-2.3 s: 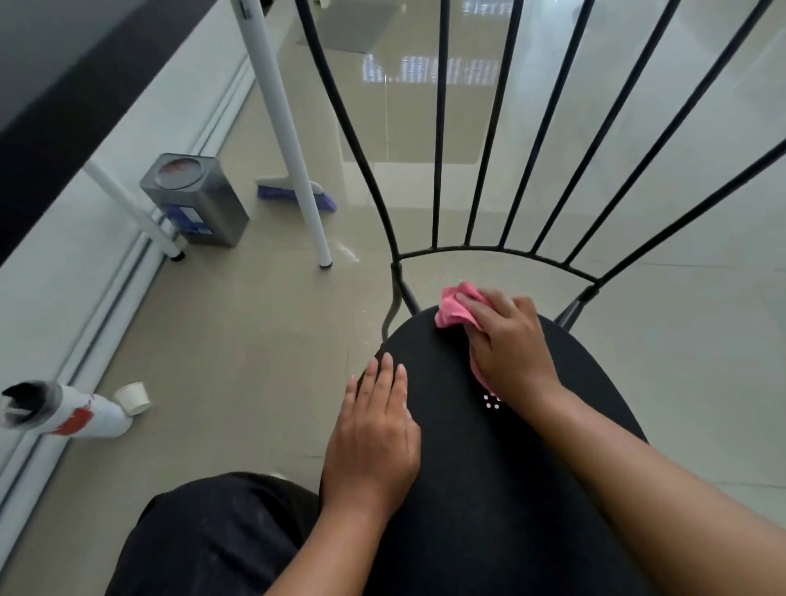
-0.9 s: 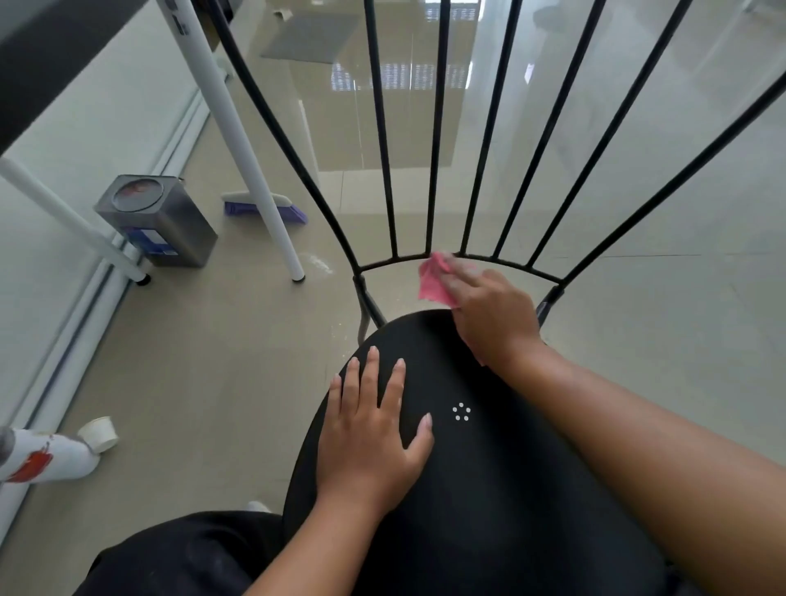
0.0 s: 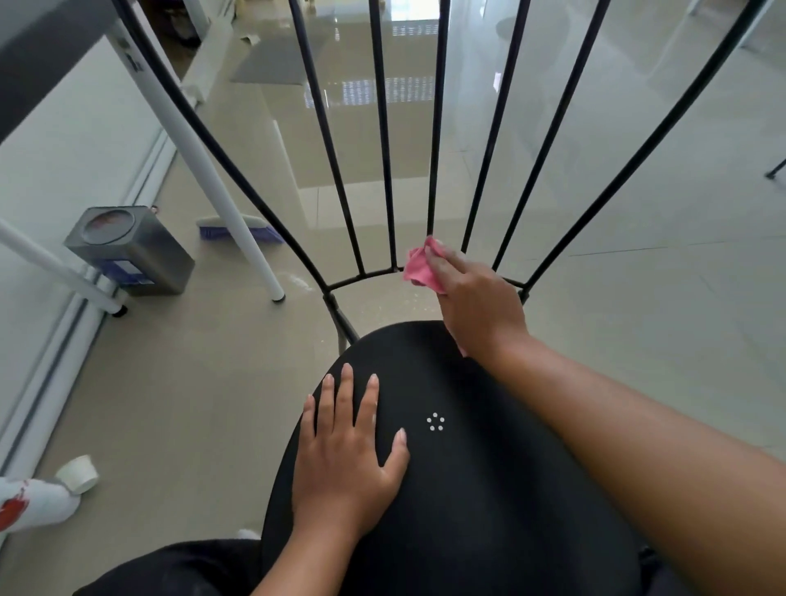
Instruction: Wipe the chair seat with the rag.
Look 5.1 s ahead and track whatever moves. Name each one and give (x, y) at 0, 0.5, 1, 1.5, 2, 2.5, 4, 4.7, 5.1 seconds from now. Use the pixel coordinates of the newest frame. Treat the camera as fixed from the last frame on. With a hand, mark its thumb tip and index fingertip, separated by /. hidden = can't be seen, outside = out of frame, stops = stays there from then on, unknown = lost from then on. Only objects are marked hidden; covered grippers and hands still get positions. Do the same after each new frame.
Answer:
pink rag: (424, 267) (438, 280) (483, 279) (488, 307) (503, 292) (454, 422) (352, 327) (326, 303) (357, 324)
left hand: (398, 434)/(369, 384) (398, 433)/(369, 383) (395, 435)/(368, 384) (396, 434)/(369, 384) (397, 431)/(368, 382) (390, 417)/(369, 369) (362, 425)/(338, 387) stops
right hand: (448, 284)/(431, 243) (453, 287)/(441, 251) (490, 292)/(481, 253) (514, 326)/(492, 274) (526, 318)/(508, 268) (478, 463)/(441, 424) (364, 343)/(345, 319) (318, 301)/(321, 303) (366, 330)/(362, 333)

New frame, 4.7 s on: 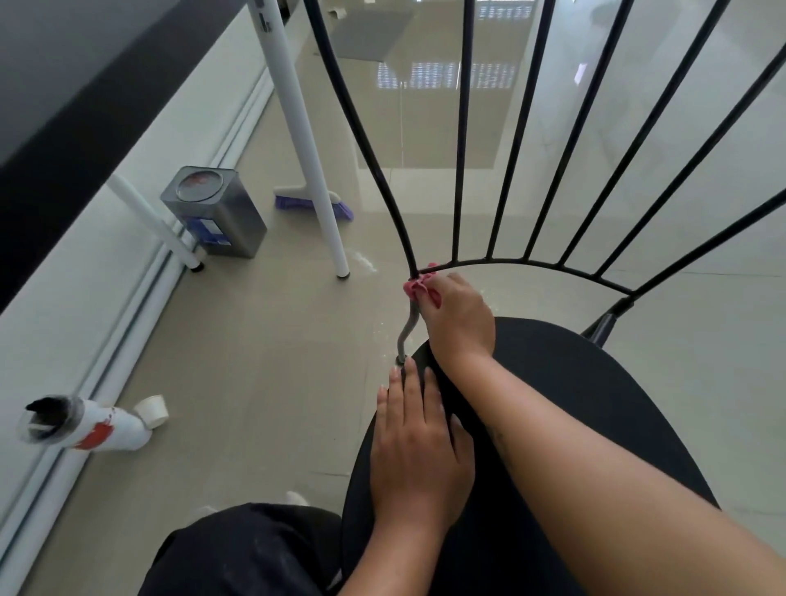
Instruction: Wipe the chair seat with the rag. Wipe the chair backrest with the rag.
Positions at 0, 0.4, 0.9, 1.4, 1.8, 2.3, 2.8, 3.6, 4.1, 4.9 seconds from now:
pink rag: (422, 288) (454, 313) (621, 315) (575, 349) (582, 337) hidden outside outside outside outside
left hand: (451, 419)/(425, 375) (454, 418)/(425, 371) (458, 420)/(423, 373) (457, 422)/(421, 380) (448, 264)/(428, 231) outside outside outside outside outside
right hand: (417, 284)/(416, 286) (464, 321)/(457, 323) (623, 325)/(611, 319) (571, 386)/(563, 356) (589, 364)/(563, 339) unknown

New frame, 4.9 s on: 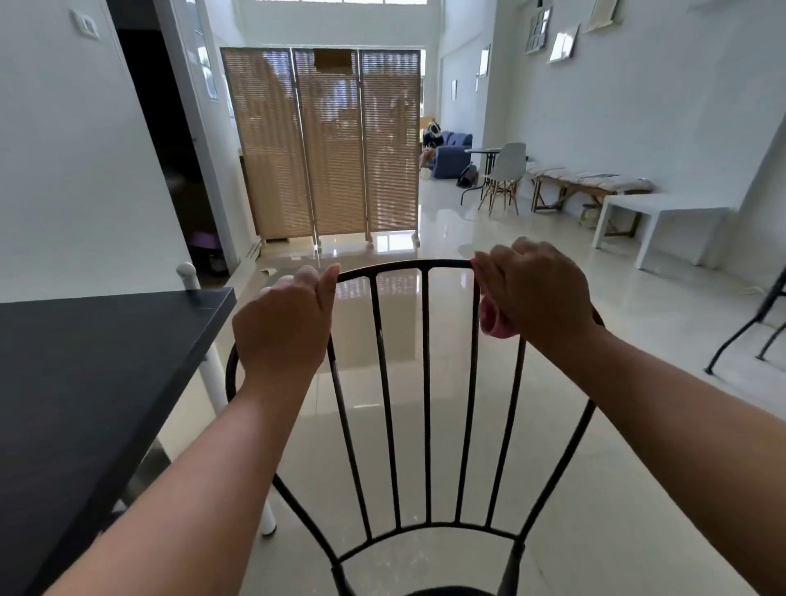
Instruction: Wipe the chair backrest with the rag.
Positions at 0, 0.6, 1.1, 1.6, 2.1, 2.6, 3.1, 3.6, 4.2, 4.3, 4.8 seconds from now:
pink rag: (494, 315) (543, 323) (509, 312) (549, 328) (535, 433) (513, 506) (573, 290) (498, 328) (461, 495) (462, 495) (491, 351)
left hand: (335, 268)/(309, 307) (337, 267)/(309, 305) (448, 252)/(414, 268) (450, 251)/(409, 264) (511, 266)/(462, 261) (510, 259)/(459, 255) (486, 255)/(467, 253) (439, 261)/(406, 270) (430, 242)/(395, 238) (430, 241)/(395, 238) (438, 252)/(404, 258)
right hand: (480, 251)/(501, 268) (530, 255)/(544, 286) (489, 249)/(499, 268) (571, 278)/(570, 300) (564, 414)/(554, 421) (520, 476)/(524, 491) (571, 249)/(581, 247) (519, 290)/(517, 304) (462, 477)/(475, 477) (463, 479)/(475, 477) (489, 326)/(505, 324)

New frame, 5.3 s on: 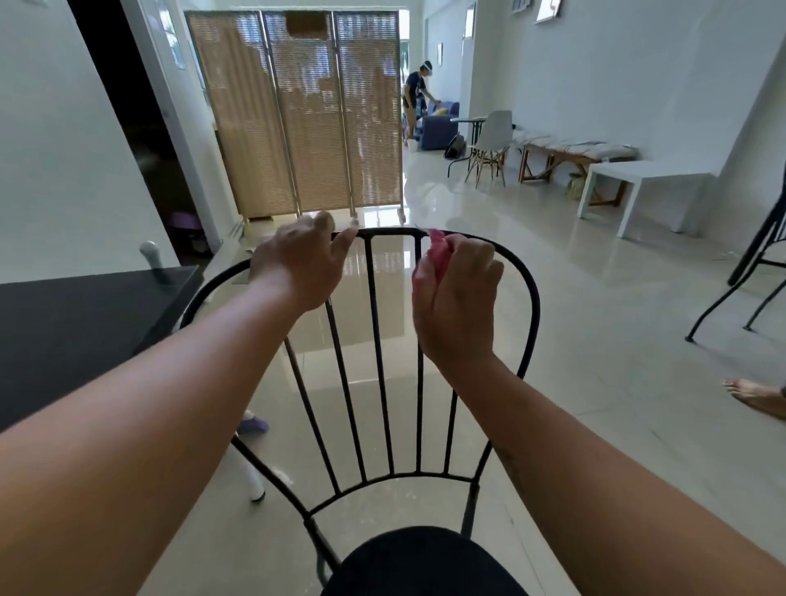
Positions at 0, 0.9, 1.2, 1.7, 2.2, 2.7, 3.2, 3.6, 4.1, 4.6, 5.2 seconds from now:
pink rag: (436, 256) (397, 422) (399, 463) (398, 357) (391, 270) (359, 344) (374, 467) (364, 397) (352, 267) (308, 291) (340, 408)
left hand: (352, 226)/(329, 236) (345, 224)/(309, 223) (344, 221)/(308, 219) (341, 227)/(308, 239) (305, 236)/(305, 247) (305, 235)/(296, 240) (309, 224)/(284, 228) (309, 229)/(284, 239) (280, 251)/(269, 261) (260, 252)/(247, 269) (276, 229)/(257, 242)
right hand: (432, 259)/(444, 252) (405, 400)/(416, 402) (405, 442)/(413, 441) (412, 329)/(418, 332) (395, 230)/(412, 239) (364, 312)/(375, 320) (385, 448)/(382, 444) (375, 369)/(374, 368) (348, 239)/(381, 232) (312, 255)/(327, 264) (341, 380)/(354, 387)

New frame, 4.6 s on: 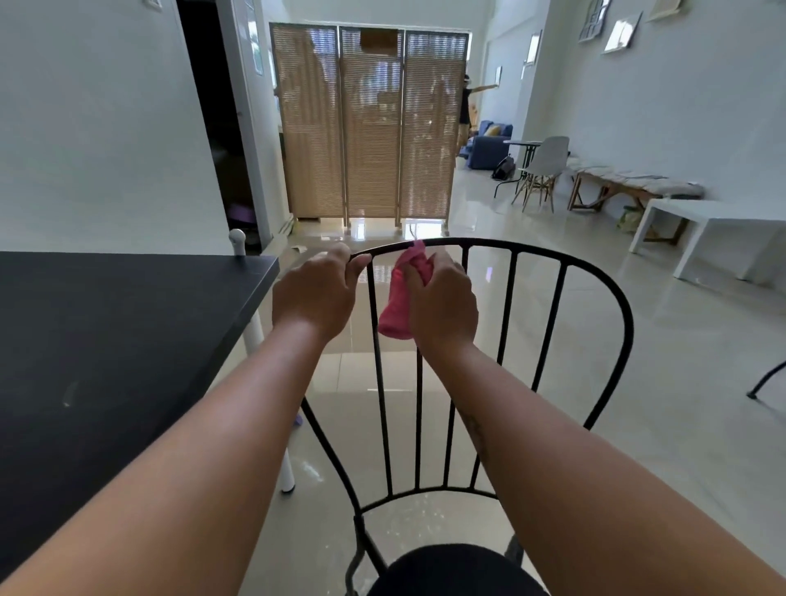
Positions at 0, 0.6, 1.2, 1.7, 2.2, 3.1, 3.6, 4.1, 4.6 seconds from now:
pink rag: (402, 292) (402, 412) (402, 409) (398, 280) (360, 305) (381, 464) (369, 352) (368, 302) (384, 345)
left hand: (367, 249)/(344, 264) (369, 230)/(345, 240) (367, 229)/(345, 239) (367, 250)/(346, 274) (320, 266)/(312, 306) (336, 237)/(330, 261) (329, 248)/(324, 282) (316, 272)/(315, 309) (381, 364)/(343, 305)
right hand: (412, 257)/(422, 268) (406, 384)/(416, 394) (405, 383)/(413, 390) (412, 245)/(425, 249) (365, 268)/(369, 276) (386, 441)/(385, 445) (374, 321)/(375, 328) (373, 264)/(379, 262) (372, 312)/(368, 299)

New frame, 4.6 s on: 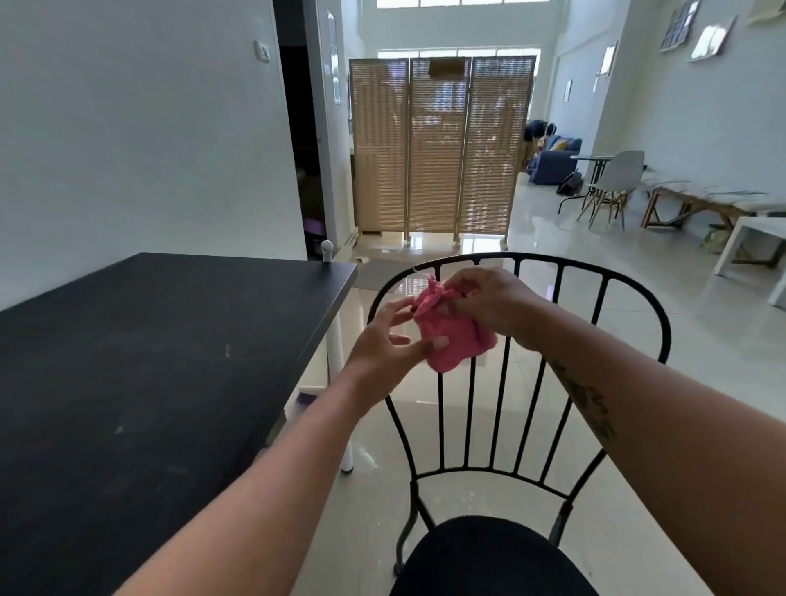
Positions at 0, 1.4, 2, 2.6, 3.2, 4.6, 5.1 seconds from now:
pink rag: (450, 327) (428, 289) (445, 344) (400, 274) (377, 329) (424, 444) (455, 487)
left hand: (448, 337)/(420, 297) (426, 294)/(414, 282) (451, 341)/(433, 336) (409, 283)/(381, 270) (378, 322)/(361, 320) (422, 440)/(409, 421) (449, 500)/(449, 486)
right hand: (442, 303)/(439, 294) (469, 263)/(465, 244) (467, 259)/(466, 253) (440, 291)/(463, 251) (441, 329)/(448, 321) (516, 480)/(517, 442) outside/(527, 565)

